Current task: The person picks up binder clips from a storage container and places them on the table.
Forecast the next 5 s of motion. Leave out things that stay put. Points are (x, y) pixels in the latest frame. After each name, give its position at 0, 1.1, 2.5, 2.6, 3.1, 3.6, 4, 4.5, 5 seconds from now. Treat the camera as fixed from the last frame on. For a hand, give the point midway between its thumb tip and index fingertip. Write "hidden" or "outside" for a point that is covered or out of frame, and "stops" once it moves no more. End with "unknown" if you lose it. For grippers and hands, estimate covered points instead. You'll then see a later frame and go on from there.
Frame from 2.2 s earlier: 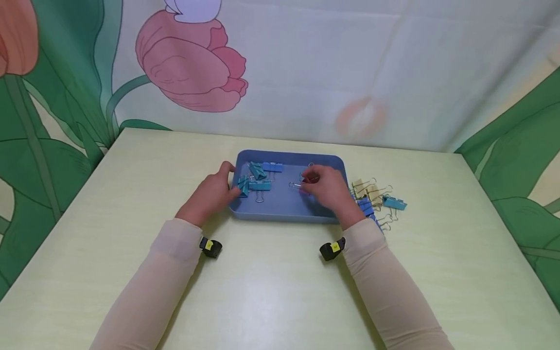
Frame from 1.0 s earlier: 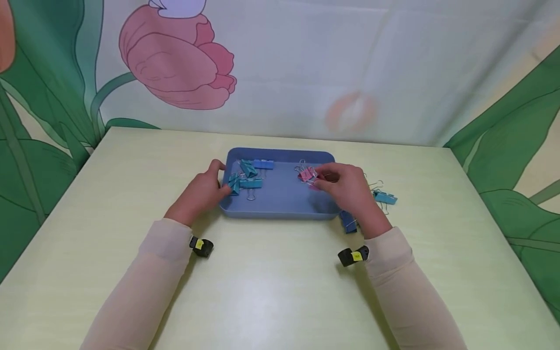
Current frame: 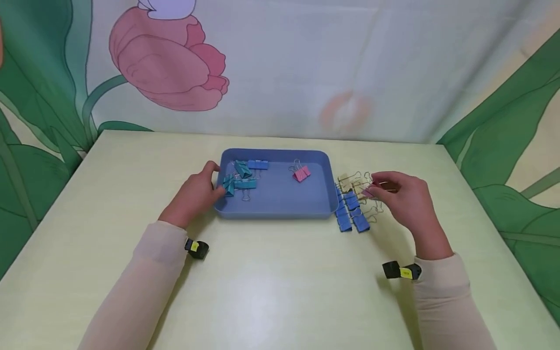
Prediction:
pink binder clip: (370, 192) (392, 210) (385, 218) stops
right hand: (353, 183) (373, 204) (366, 210) (366, 210) (367, 205) (361, 191) (344, 172) (323, 166) (305, 164)

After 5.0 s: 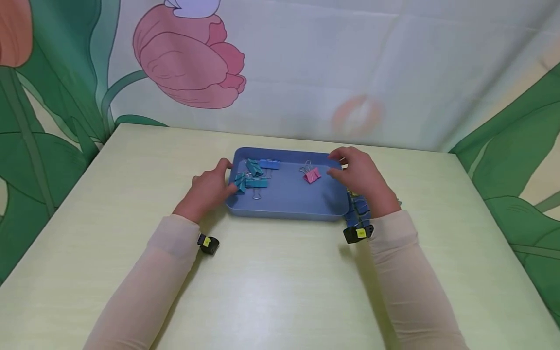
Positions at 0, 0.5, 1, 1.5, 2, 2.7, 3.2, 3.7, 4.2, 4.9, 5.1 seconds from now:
pink binder clip: (312, 175) (312, 175) (309, 176) (310, 178) (308, 182) (314, 176) (333, 175) (367, 172) (391, 182) (409, 194) (413, 199)
right hand: (317, 166) (303, 166) (297, 166) (297, 170) (298, 172) (308, 170) (329, 168) (363, 166) (386, 175) (402, 185) (405, 188)

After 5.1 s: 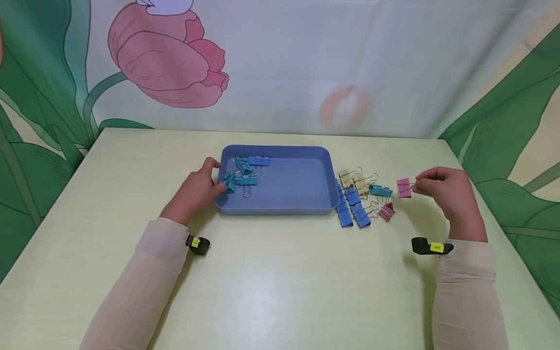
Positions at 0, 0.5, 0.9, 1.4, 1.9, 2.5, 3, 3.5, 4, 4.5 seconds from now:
pink binder clip: (403, 188) (397, 205) (393, 205) stops
right hand: (395, 178) (388, 191) (383, 191) (383, 191) (384, 187) (364, 171) (341, 169) (314, 167) (284, 168) (263, 170)

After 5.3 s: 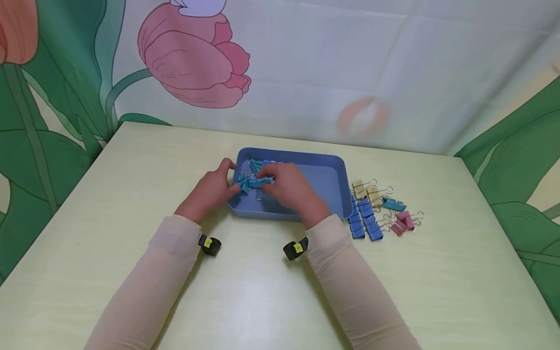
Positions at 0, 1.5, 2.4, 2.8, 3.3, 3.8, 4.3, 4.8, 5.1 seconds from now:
teal binder clip: (260, 183) (265, 185) (311, 177) (346, 170) (377, 171) (390, 169) (388, 180) (385, 184) (386, 187)
right hand: (256, 182) (265, 177) (311, 169) (341, 166) (368, 167) (380, 169) (378, 179) (376, 185) (376, 187)

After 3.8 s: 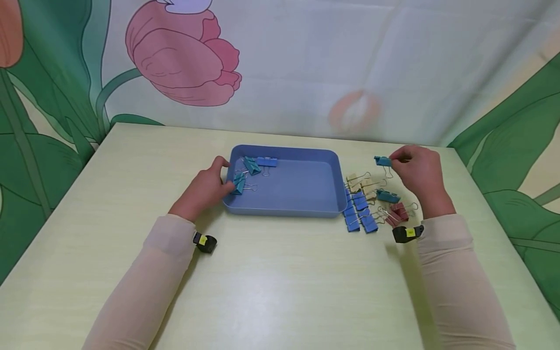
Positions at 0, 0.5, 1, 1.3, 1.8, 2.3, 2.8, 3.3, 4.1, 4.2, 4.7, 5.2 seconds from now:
teal binder clip: (383, 161) (382, 172) (379, 177) stops
right hand: (374, 162) (372, 172) (370, 178) (371, 180) (371, 181) (372, 179) (364, 169) (347, 164) (323, 164) (320, 163) (299, 163) (279, 161)

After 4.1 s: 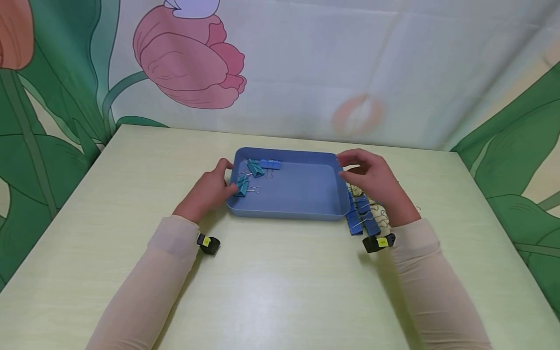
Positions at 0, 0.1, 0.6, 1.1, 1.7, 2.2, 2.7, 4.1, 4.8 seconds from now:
right hand: (326, 167) (323, 167) (302, 166) (282, 164) (280, 167) (273, 170) (259, 175) (241, 179) (242, 179)

